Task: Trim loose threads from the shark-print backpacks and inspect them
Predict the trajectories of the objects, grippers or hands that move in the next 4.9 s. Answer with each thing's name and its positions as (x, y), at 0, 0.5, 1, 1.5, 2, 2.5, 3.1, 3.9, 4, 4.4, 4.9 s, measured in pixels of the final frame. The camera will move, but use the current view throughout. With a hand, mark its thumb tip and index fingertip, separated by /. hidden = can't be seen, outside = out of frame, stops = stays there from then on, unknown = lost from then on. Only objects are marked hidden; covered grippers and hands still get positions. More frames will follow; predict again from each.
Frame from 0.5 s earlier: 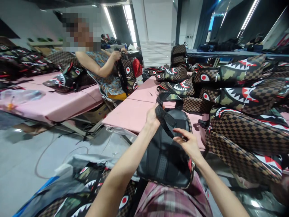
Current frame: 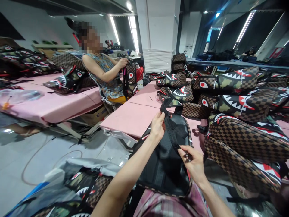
shark-print backpack with black padded back: (166, 154) (165, 147) (163, 149) (163, 151) (163, 151) (163, 149) (162, 148) (163, 149) (164, 150) (165, 154) (166, 155)
small metal thread snips: (188, 157) (162, 193) outside outside (172, 213) (173, 214) (183, 185) outside outside outside outside
left hand: (167, 113)/(166, 112) (154, 177)/(154, 175) (157, 190)/(157, 180) (144, 181)/(147, 177) (127, 148)/(130, 146) (126, 147)/(130, 144) (125, 143)/(127, 144) outside (172, 214)/(170, 209) (180, 209)/(176, 212) outside/(180, 212)
right hand: (179, 151)/(177, 151) (159, 184)/(154, 186) (170, 216)/outside outside outside outside (172, 185)/(175, 191) outside outside outside outside

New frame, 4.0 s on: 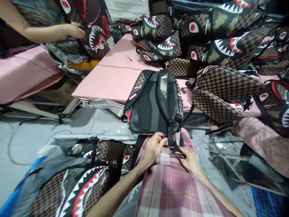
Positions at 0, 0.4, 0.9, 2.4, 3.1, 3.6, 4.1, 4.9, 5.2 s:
small metal thread snips: (182, 156) (179, 158) (176, 162) (176, 165) (180, 156) (176, 147) (176, 146) (178, 142) (180, 139)
left hand: (168, 142)/(166, 140) (174, 135)/(171, 138) (175, 142)/(174, 139) (176, 150)/(172, 153) (171, 145)/(173, 145) (170, 140)/(170, 144) (169, 141)/(170, 145) (172, 136)/(169, 134) (170, 140)/(172, 137)
right hand: (176, 153)/(173, 151) (185, 153)/(181, 147) (183, 155)/(176, 149) (181, 156)/(176, 153) (178, 153)/(177, 151) (175, 146)/(170, 144) (174, 146)/(170, 146) (176, 142)/(173, 140) (174, 141)/(175, 139)

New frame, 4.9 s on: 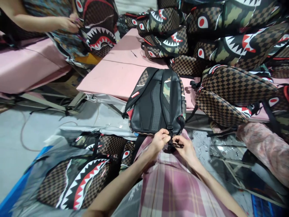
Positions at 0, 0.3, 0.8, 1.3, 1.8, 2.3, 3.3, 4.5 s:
small metal thread snips: (178, 145) (181, 141) (176, 140) (167, 139) (170, 135) (174, 136) (172, 143) (169, 143)
left hand: (172, 139)/(169, 135) (170, 142)/(172, 139) (168, 141)/(170, 138) (159, 143)/(164, 139) (160, 142)/(158, 140) (157, 141)/(162, 143) (160, 145)/(162, 145) (158, 144)/(161, 143)
right hand: (176, 145)/(174, 142) (174, 144)/(176, 141) (169, 143)/(172, 140) (164, 142)/(165, 139) (164, 141)/(167, 137) (165, 143)/(170, 139) (166, 144)/(168, 143) (167, 144)/(165, 144)

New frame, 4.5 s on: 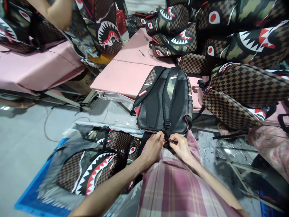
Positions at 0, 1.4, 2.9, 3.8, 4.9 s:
small metal thread snips: (173, 142) (176, 129) (177, 137) (180, 131) (184, 134)
left hand: (163, 142)/(165, 141) (162, 138)/(165, 140) (166, 140)/(169, 142) (169, 141)/(170, 142) (169, 138)/(171, 140)
right hand: (172, 143)/(170, 143) (170, 133)/(172, 136) (176, 140)/(169, 140) (175, 138)/(175, 140) (176, 136)/(175, 139)

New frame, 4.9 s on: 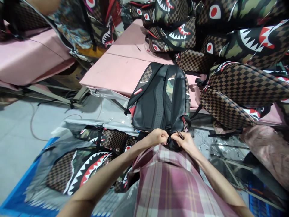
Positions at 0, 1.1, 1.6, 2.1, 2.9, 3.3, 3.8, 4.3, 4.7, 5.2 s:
shark-print backpack with black padded back: (160, 98) (159, 101) (161, 102) (162, 106) (161, 101) stops
small metal thread snips: (180, 135) hidden hidden hidden (173, 138) (183, 142) (188, 153) (184, 163) (186, 155) (187, 153)
left hand: (165, 140)/(168, 142) (176, 126)/(180, 122) (173, 124)/(172, 124) (165, 133)/(168, 133) unknown

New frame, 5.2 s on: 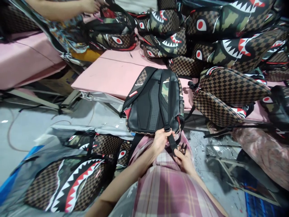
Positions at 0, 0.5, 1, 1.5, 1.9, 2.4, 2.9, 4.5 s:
small metal thread snips: (182, 149) (180, 148) (176, 153) (176, 152) (179, 135) (177, 132) (178, 128) (178, 141)
left hand: (173, 130)/(172, 129) (172, 146)/(173, 146) (163, 133)/(165, 133) (170, 131)/(173, 136) (170, 136)/(168, 138) (165, 134)/(159, 138) unknown
right hand: (174, 149)/(177, 153) (174, 148)/(174, 154) (168, 152)/(171, 160) (168, 153)/(169, 160) (174, 135)/(172, 131) (171, 130)/(170, 132) (170, 129)/(171, 131) (176, 133)/(173, 134)

